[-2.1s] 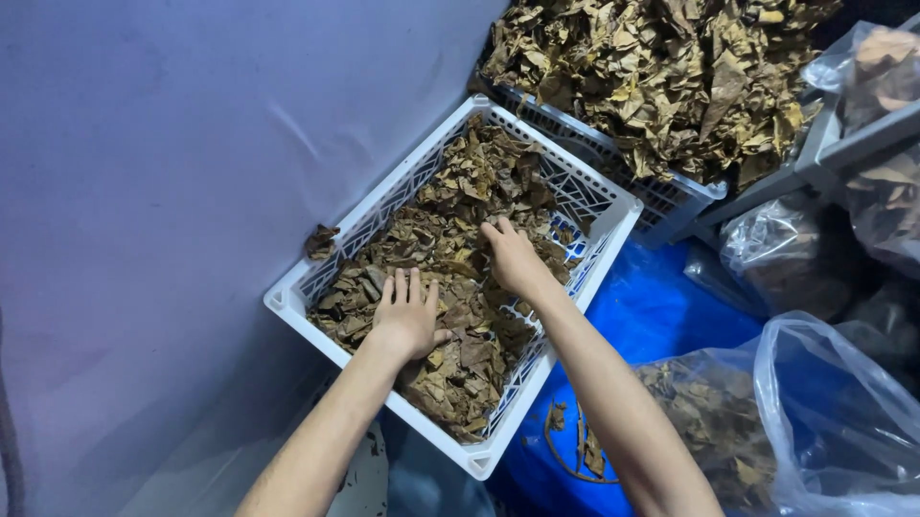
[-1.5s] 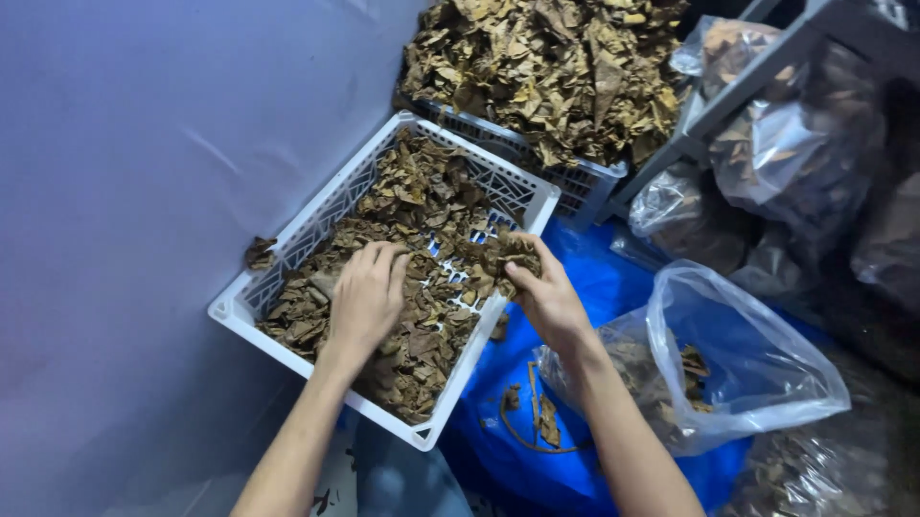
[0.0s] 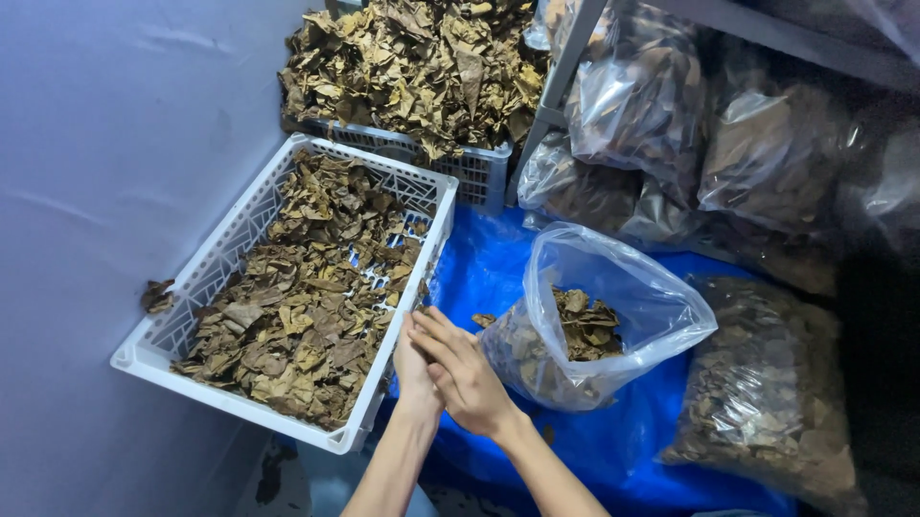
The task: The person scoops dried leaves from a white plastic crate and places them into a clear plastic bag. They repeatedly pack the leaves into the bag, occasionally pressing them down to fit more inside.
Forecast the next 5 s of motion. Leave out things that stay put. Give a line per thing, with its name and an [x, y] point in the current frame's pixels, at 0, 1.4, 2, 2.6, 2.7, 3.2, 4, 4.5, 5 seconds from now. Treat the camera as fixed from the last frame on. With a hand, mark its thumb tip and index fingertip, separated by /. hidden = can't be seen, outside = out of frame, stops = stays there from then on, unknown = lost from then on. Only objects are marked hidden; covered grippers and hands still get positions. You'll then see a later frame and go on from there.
open clear plastic bag: [589, 323] [585, 322] [596, 327] [581, 327] [577, 327] [594, 326] [578, 336] [585, 321] [606, 315]
handful of dried leaves: [438, 356] [562, 291] hidden hidden hidden hidden hidden hidden hidden
left hand: [400, 314]/[434, 318] [552, 282]/[557, 288] [544, 270]/[559, 280] [545, 268]/[560, 286] [546, 267]/[556, 286] [542, 277]/[549, 250] [576, 370]/[580, 333] [606, 361]/[612, 309] [327, 299]/[325, 271]
right hand: [427, 361]/[410, 328] [563, 296]/[564, 288] [557, 330]/[542, 296] [550, 362]/[530, 336] [544, 362]/[526, 331] [562, 355]/[565, 328] [679, 405]/[691, 394] [648, 392]/[670, 370] [425, 342]/[416, 319]

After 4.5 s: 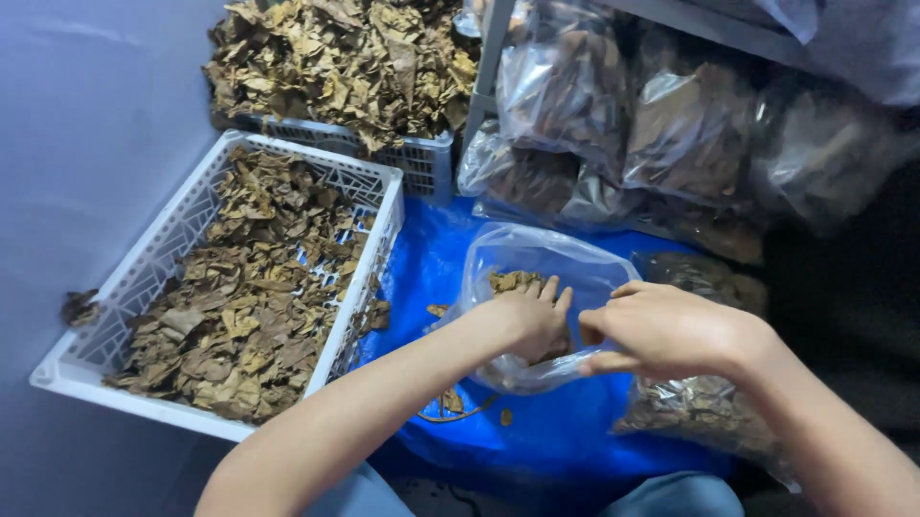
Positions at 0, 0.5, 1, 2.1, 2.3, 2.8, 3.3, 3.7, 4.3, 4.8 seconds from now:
open clear plastic bag: [535, 309] [555, 302] stops
handful of dried leaves: hidden hidden hidden [285, 276] [306, 269] [367, 296] [409, 325] [414, 324] [415, 341] [409, 353]
left hand: [554, 346]/[559, 296] [269, 303]/[267, 274] [268, 352]/[242, 307] [268, 351]/[237, 309] [237, 312]/[227, 298] [345, 268]/[360, 251] [407, 299]/[417, 283] [403, 303]/[420, 295] [393, 310]/[406, 337] [389, 318]/[418, 296]
right hand: [583, 371]/[605, 349] [362, 339]/[352, 316] [285, 331]/[257, 283] [290, 280]/[268, 254] [315, 276]/[298, 271] [368, 295]/[349, 298] [416, 315]/[408, 329] [420, 327]/[400, 294] [389, 330]/[399, 291] [377, 368]/[362, 327]

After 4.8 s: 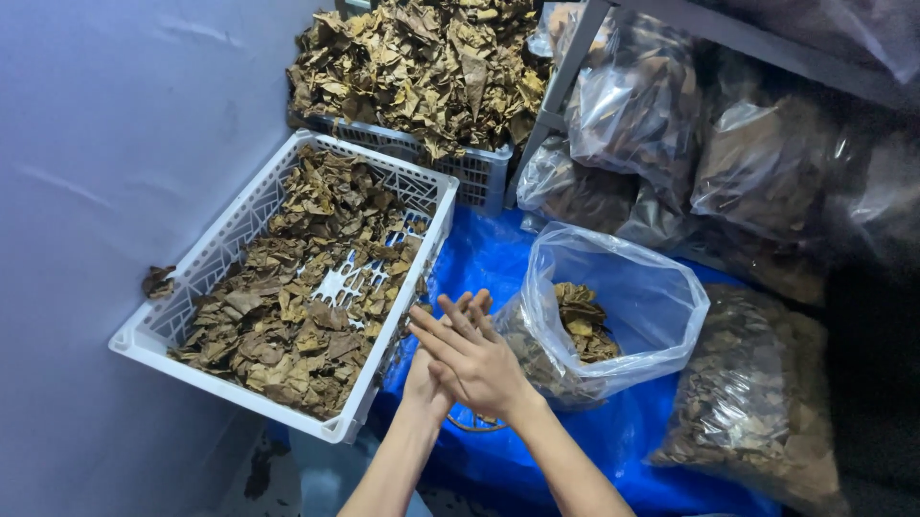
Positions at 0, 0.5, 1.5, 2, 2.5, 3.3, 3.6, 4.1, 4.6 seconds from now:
open clear plastic bag: [598, 319] [598, 319] [588, 324] [583, 326] [568, 321] [584, 331] [583, 329] [580, 335] [591, 316]
handful of dried leaves: [457, 352] [464, 349] [566, 290] hidden hidden hidden hidden hidden hidden
left hand: [439, 315]/[468, 297] [410, 295]/[474, 274] [554, 288]/[564, 286] [546, 261]/[556, 287] [542, 260]/[559, 274] [597, 354]/[593, 338] [573, 354]/[589, 332] [577, 357]/[593, 328] [466, 283]/[488, 261]
right hand: [429, 362]/[416, 321] [445, 343]/[453, 335] [575, 292]/[568, 271] [559, 341]/[526, 325] [545, 354]/[519, 335] [652, 380]/[648, 385] [665, 403]/[679, 397] [659, 409]/[660, 376] [579, 309]/[584, 299]

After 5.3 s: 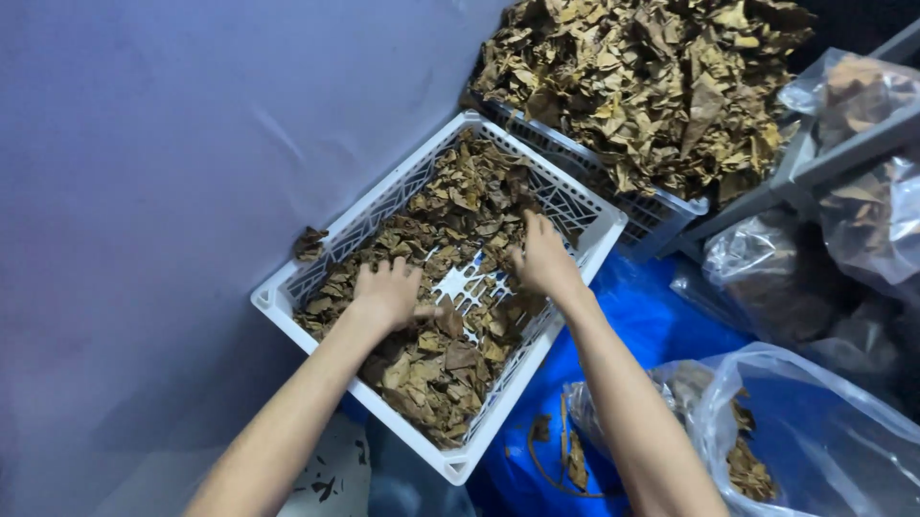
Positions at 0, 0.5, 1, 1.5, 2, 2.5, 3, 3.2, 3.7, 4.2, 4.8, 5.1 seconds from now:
handful of dried leaves: hidden hidden hidden hidden hidden hidden [484, 298] [504, 291] [559, 337] [615, 408] [568, 430] [553, 448]
left hand: [437, 310]/[416, 269] [481, 196]/[469, 170] [470, 225]/[469, 202] [439, 283]/[437, 250] [447, 332]/[443, 306] [430, 335]/[427, 316] [419, 366]/[423, 321] [422, 356]/[421, 317] [546, 315]/[543, 285] [610, 365]/[624, 384] [569, 366]/[560, 415] [560, 403]/[566, 437]
right hand: [509, 252]/[524, 218] [494, 196]/[509, 196] [476, 243]/[487, 233] [487, 339]/[489, 284] [484, 332]/[491, 307] [512, 302]/[515, 293] [489, 317]/[478, 294] [506, 302]/[493, 266] [593, 352]/[560, 332] [615, 410]/[593, 370] [594, 419]/[579, 395] [551, 422]/[557, 370]

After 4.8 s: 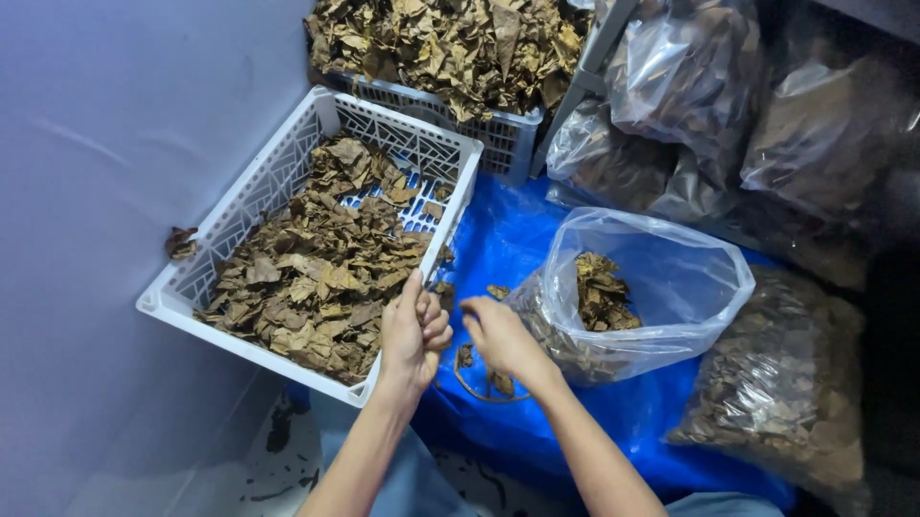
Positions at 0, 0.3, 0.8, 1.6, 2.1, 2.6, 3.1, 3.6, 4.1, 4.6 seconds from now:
open clear plastic bag: [625, 299] [625, 299] [625, 299] [625, 299] [600, 294] [595, 298] [589, 295] [602, 291] [609, 284] [600, 276]
handful of dried leaves: [428, 322] [436, 348] [437, 359] [516, 297] [608, 281] hidden hidden hidden hidden hidden
left hand: [416, 270]/[417, 311] [431, 309]/[445, 335] [418, 325]/[428, 335] [505, 246]/[506, 293] [614, 297]/[618, 272] [580, 318]/[601, 296] [604, 326]/[604, 297] [581, 288]/[593, 279] [569, 271]/[595, 244] [486, 236]/[500, 219]
right hand: [472, 317]/[459, 303] [452, 337]/[444, 292] [458, 312]/[449, 297] [627, 361]/[618, 322] [713, 276]/[712, 252] [726, 276]/[705, 251] [731, 272]/[710, 251] [743, 272]/[738, 244] [741, 267]/[760, 234] [641, 265]/[656, 231]

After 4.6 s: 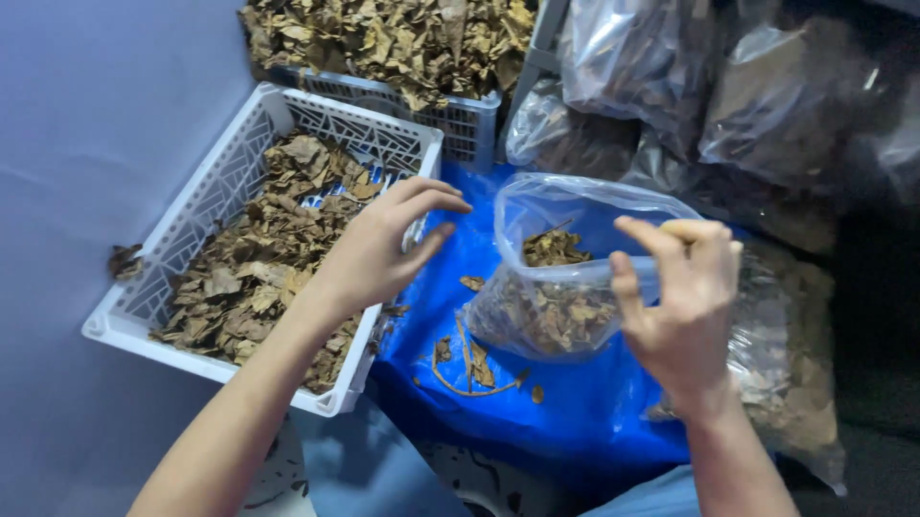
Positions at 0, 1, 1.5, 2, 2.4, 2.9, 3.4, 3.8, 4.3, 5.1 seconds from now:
handful of dried leaves: hidden hidden [322, 220] [385, 195] [439, 289] [485, 330] [468, 339] [470, 357] [471, 374] [576, 191]
left hand: [448, 234]/[462, 215] [298, 307]/[278, 264] [302, 305]/[280, 263] [284, 301]/[275, 255] [410, 269]/[425, 245] [462, 304]/[486, 303] [448, 317]/[475, 314] [455, 324]/[492, 322] [428, 341]/[473, 305] [504, 176]/[481, 186]
right hand: [611, 258]/[624, 221] [307, 264]/[286, 233] [310, 213]/[310, 212] [367, 196]/[383, 199] [436, 263]/[441, 259] [470, 333]/[473, 317] [469, 343]/[458, 306] [471, 384]/[446, 348] [453, 378]/[444, 357] [568, 196]/[580, 202]

